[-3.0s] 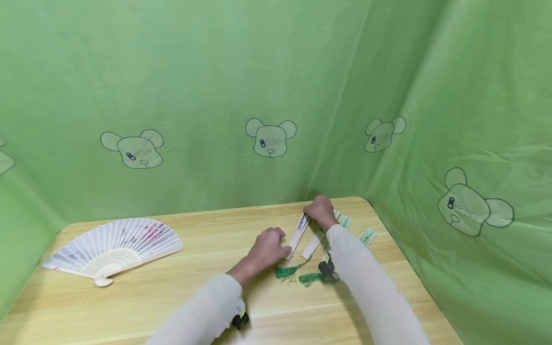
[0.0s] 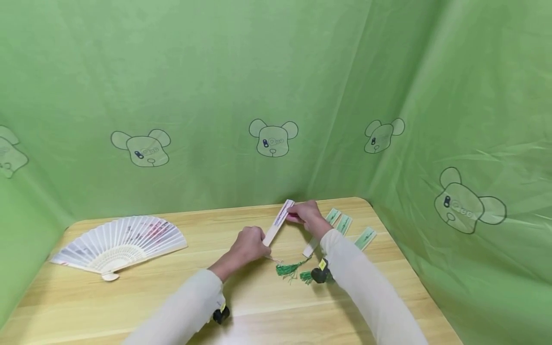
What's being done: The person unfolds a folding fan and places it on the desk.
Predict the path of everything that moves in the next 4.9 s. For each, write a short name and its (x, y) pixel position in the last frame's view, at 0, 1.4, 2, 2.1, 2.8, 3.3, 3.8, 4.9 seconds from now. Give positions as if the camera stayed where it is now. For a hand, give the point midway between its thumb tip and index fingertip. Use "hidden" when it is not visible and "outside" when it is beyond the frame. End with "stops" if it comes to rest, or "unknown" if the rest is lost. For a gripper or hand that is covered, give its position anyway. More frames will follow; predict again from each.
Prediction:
white folding fan with red blossoms: (277, 224) (254, 234) (250, 230) (250, 230) (246, 230) (245, 230) (244, 229) (240, 224)
left hand: (281, 248) (261, 253) (259, 251) (259, 249) (254, 242) (252, 243) (251, 243) (247, 244)
right hand: (302, 208) (273, 226) (265, 231) stops

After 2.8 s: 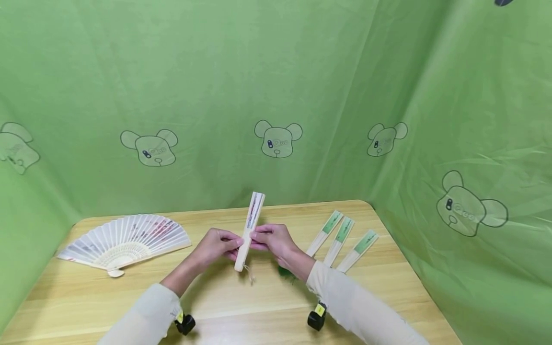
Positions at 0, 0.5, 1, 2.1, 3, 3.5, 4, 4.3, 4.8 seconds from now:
white folding fan with red blossoms: (249, 230) (248, 229) (248, 228) (243, 224) (239, 220) (236, 219) (233, 216) (231, 215) (229, 213)
left hand: (257, 241) (255, 242) (255, 243) (250, 243) (244, 241) (240, 242) (236, 241) (233, 240) (230, 240)

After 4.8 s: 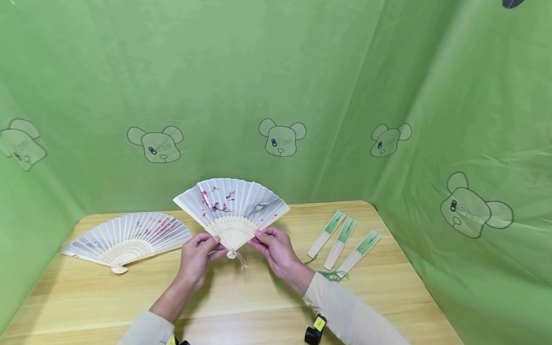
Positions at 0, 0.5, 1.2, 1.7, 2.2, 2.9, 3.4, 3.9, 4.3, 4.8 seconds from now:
white folding fan with red blossoms: (233, 212) (232, 210) (230, 208) (228, 208) (228, 209) (227, 211) (224, 210) (227, 213) (228, 219) (228, 223)
left hand: (233, 239) (232, 238) (229, 236) (227, 237) (227, 238) (223, 235) (220, 234) (221, 238) (223, 242) (223, 246)
right hand: (270, 232) (272, 231) (274, 232) (273, 233) (274, 234) (273, 234) (272, 234) (273, 236) (273, 239) (273, 243)

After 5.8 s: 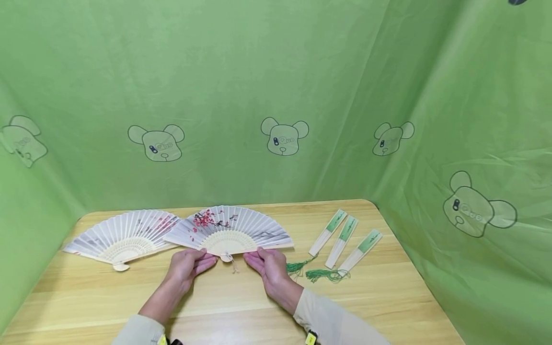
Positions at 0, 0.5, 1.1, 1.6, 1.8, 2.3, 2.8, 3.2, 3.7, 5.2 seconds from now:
white folding fan with red blossoms: (228, 230) (233, 228) (239, 227) stops
left hand: (221, 249) (226, 248) (231, 249) (232, 249) (232, 249) (232, 250) (232, 251) (233, 250) (237, 245) (274, 236)
right hand: (270, 247) (276, 245) (282, 242) (283, 241) (284, 241) (283, 241) (284, 243) (282, 245) (282, 246) (311, 235)

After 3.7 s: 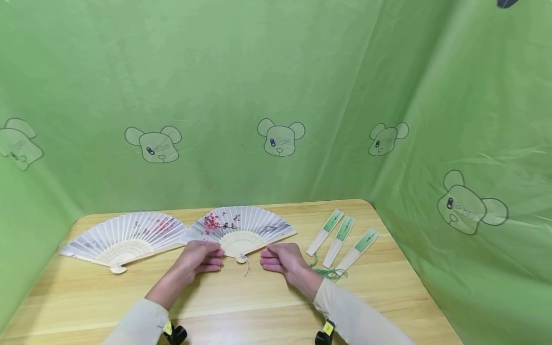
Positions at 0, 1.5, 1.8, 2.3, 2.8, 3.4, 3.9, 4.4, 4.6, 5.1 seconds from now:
left hand: (235, 245) (272, 236) (282, 237) (298, 238) (311, 241) (320, 242) (323, 245) (326, 249) stops
right hand: (280, 246) (308, 235) (317, 231) (329, 226) (338, 223) (346, 220) (346, 220) (349, 218) (350, 217) (348, 213)

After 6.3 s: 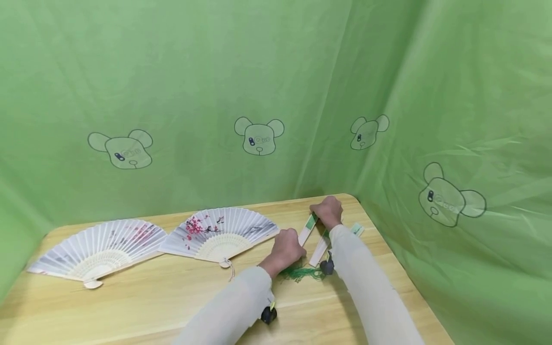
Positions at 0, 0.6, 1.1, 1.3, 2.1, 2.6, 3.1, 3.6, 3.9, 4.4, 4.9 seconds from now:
green folding fan with green tassel: (308, 228) (301, 223) (291, 221) (288, 220) (269, 222) (256, 224) (246, 225) (238, 230) (235, 232) (230, 235) (229, 237)
left hand: (313, 250) (305, 242) (300, 230) (298, 228) (278, 232) (265, 233) (255, 235) (247, 240) (244, 244) (240, 247) (238, 249)
right hand: (329, 209) (323, 203) (314, 199) (310, 198) (291, 200) (279, 207) (265, 216) (257, 223) (253, 228) (251, 231) (250, 233)

